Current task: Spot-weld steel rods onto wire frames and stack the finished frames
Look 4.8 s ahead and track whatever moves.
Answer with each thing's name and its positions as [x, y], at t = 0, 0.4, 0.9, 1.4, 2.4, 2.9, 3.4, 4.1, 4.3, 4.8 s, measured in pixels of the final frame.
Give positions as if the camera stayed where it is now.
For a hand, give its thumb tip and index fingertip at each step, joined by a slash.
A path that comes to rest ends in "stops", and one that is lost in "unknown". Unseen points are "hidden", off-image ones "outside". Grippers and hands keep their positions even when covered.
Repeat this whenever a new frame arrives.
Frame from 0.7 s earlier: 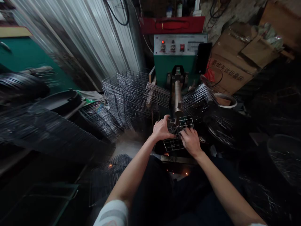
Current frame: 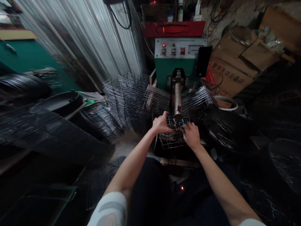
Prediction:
wire basket frame: [175, 132] [175, 131] [173, 130] [176, 154] [180, 141] [178, 137] [176, 132] [175, 131] [175, 130] [176, 126]
bunch of short steel rods: hidden hidden [219, 154] [196, 156] [185, 140] hidden hidden hidden hidden hidden
left hand: [173, 131]/[169, 114] [172, 133]/[167, 112] [165, 145]/[158, 127] [168, 161]/[167, 135] [176, 148]/[173, 122] [176, 141]/[171, 118] [172, 133]/[170, 111] [165, 115]/[164, 114] [165, 117]/[165, 116] [160, 113]/[160, 107]
right hand: [182, 129]/[182, 129] [187, 130]/[186, 131] [213, 149]/[217, 147] [195, 156]/[191, 154] [183, 146]/[177, 142] [182, 138]/[180, 134] [182, 128]/[183, 125] [190, 115]/[190, 114] [185, 113]/[186, 114] [185, 114]/[189, 116]

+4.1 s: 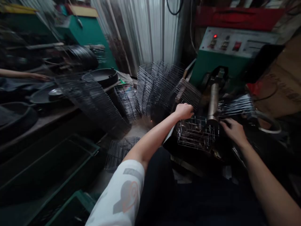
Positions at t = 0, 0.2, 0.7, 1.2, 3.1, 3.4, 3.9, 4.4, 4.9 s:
wire basket frame: [198, 133] [196, 132] [200, 129] [206, 134] hidden hidden hidden hidden hidden
wire basket frame: hidden hidden hidden hidden [197, 191] [190, 181] [190, 181] [191, 194] [203, 213]
left hand: [192, 114]/[190, 112] [191, 116]/[191, 115] [189, 110]/[190, 105] [196, 127]/[194, 133] [152, 115]/[149, 111] [171, 98]/[169, 97] [173, 105]/[173, 104] [173, 165]/[171, 156] [177, 179]/[182, 175]
right hand: [220, 122]/[219, 122] [213, 119]/[214, 120] [215, 119]/[217, 123] [228, 132]/[226, 135] [214, 168]/[212, 173] [221, 165]/[218, 163] [258, 125]/[254, 124] [280, 140]/[273, 140] outside/[263, 217]

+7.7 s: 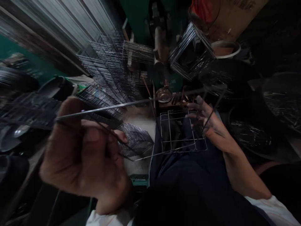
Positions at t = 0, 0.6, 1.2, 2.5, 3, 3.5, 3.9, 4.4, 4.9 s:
wire basket frame: [181, 132] [185, 129] [182, 131] hidden [180, 124] [183, 131] stops
rectangular wire loop: [146, 122] [186, 130] [182, 132] hidden hidden hidden hidden hidden hidden
rectangular wire loop: hidden hidden hidden [213, 81] [242, 70] [186, 128] [183, 134] stops
left hand: [92, 130]/[70, 101] [162, 120]/[160, 113] [160, 128]/[161, 121] unknown
right hand: [205, 127]/[203, 96] [200, 113]/[196, 104] [200, 125]/[199, 116] [220, 88]/[224, 87] [265, 81]/[261, 84] [217, 132]/[214, 125] [204, 125]/[200, 118] [202, 127]/[200, 122] [202, 131]/[200, 125]

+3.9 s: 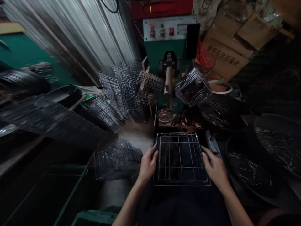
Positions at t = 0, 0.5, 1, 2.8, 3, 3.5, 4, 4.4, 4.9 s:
wire basket frame: [180, 158] [182, 158] [182, 158] [182, 138] [180, 145] [181, 144] [180, 144] [180, 144] [174, 142]
bunch of short steel rods: hidden hidden hidden hidden hidden hidden [296, 151] [240, 151] [201, 146]
left hand: [159, 150]/[158, 144] [161, 155]/[162, 145] [161, 157]/[161, 146] [183, 141]/[192, 119] [179, 145]/[186, 126] [179, 144]/[184, 126] [181, 146]/[182, 128] [181, 150]/[181, 128] [180, 148]/[184, 127]
right hand: [203, 153]/[199, 145] [201, 155]/[198, 149] [201, 159]/[198, 152] [277, 142]/[277, 140] [256, 140]/[258, 138] unknown

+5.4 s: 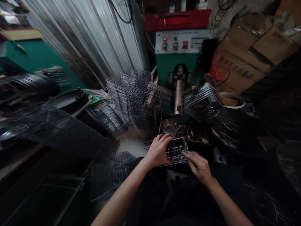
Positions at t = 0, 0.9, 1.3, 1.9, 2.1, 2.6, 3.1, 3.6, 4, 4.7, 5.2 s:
wire basket frame: [172, 151] [167, 144] [167, 141] [168, 142] [168, 139] [168, 135] [169, 133] [169, 131] [166, 130] [187, 151] [194, 142]
bunch of short steel rods: [190, 159] [185, 148] [184, 145] [184, 144] [184, 140] [184, 134] [184, 131] [187, 131] [198, 145] [186, 157] [187, 149]
left hand: [170, 161]/[173, 139] [167, 149]/[171, 132] [167, 146]/[171, 131] [167, 145]/[172, 129] [168, 142]/[172, 126] [168, 138]/[172, 124] [167, 133]/[171, 119] [167, 133]/[170, 118] [156, 138]/[149, 124] [180, 161]/[176, 144] [185, 154]/[179, 138]
right hand: [188, 159]/[182, 154] [181, 146]/[177, 141] [180, 144]/[176, 139] [180, 143]/[176, 138] [181, 138]/[177, 135] [179, 134]/[178, 132] [180, 130]/[181, 130] [185, 131]/[186, 132] [195, 145]/[198, 146] [182, 155]/[179, 156] [187, 152]/[177, 147]

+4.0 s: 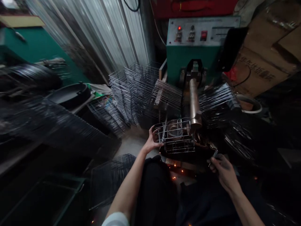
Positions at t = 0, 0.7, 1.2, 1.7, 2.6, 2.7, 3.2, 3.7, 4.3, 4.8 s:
wire basket frame: [175, 136] [202, 165] [210, 155] [210, 153] [206, 151] [206, 149] [202, 142] [195, 140] [191, 136] [193, 138]
bunch of short steel rods: [214, 158] [203, 175] [204, 165] [206, 170] [203, 161] [203, 161] [199, 149] [198, 142] [199, 139] [221, 153]
left hand: [163, 145]/[155, 128] [191, 176]/[187, 154] [198, 167]/[191, 148] [196, 166]/[190, 147] [195, 158]/[189, 141] [195, 157]/[188, 141] [193, 150]/[186, 135] [190, 144]/[184, 130] [188, 141]/[183, 126] [183, 152]/[177, 137]
right hand: [210, 158]/[212, 158] [198, 173]/[193, 173] [203, 168]/[192, 162] [201, 166]/[192, 162] [198, 158]/[191, 156] [197, 157]/[191, 155] [195, 148]/[189, 146] [194, 140]/[193, 139] [194, 137]/[191, 137] [215, 154]/[218, 152]

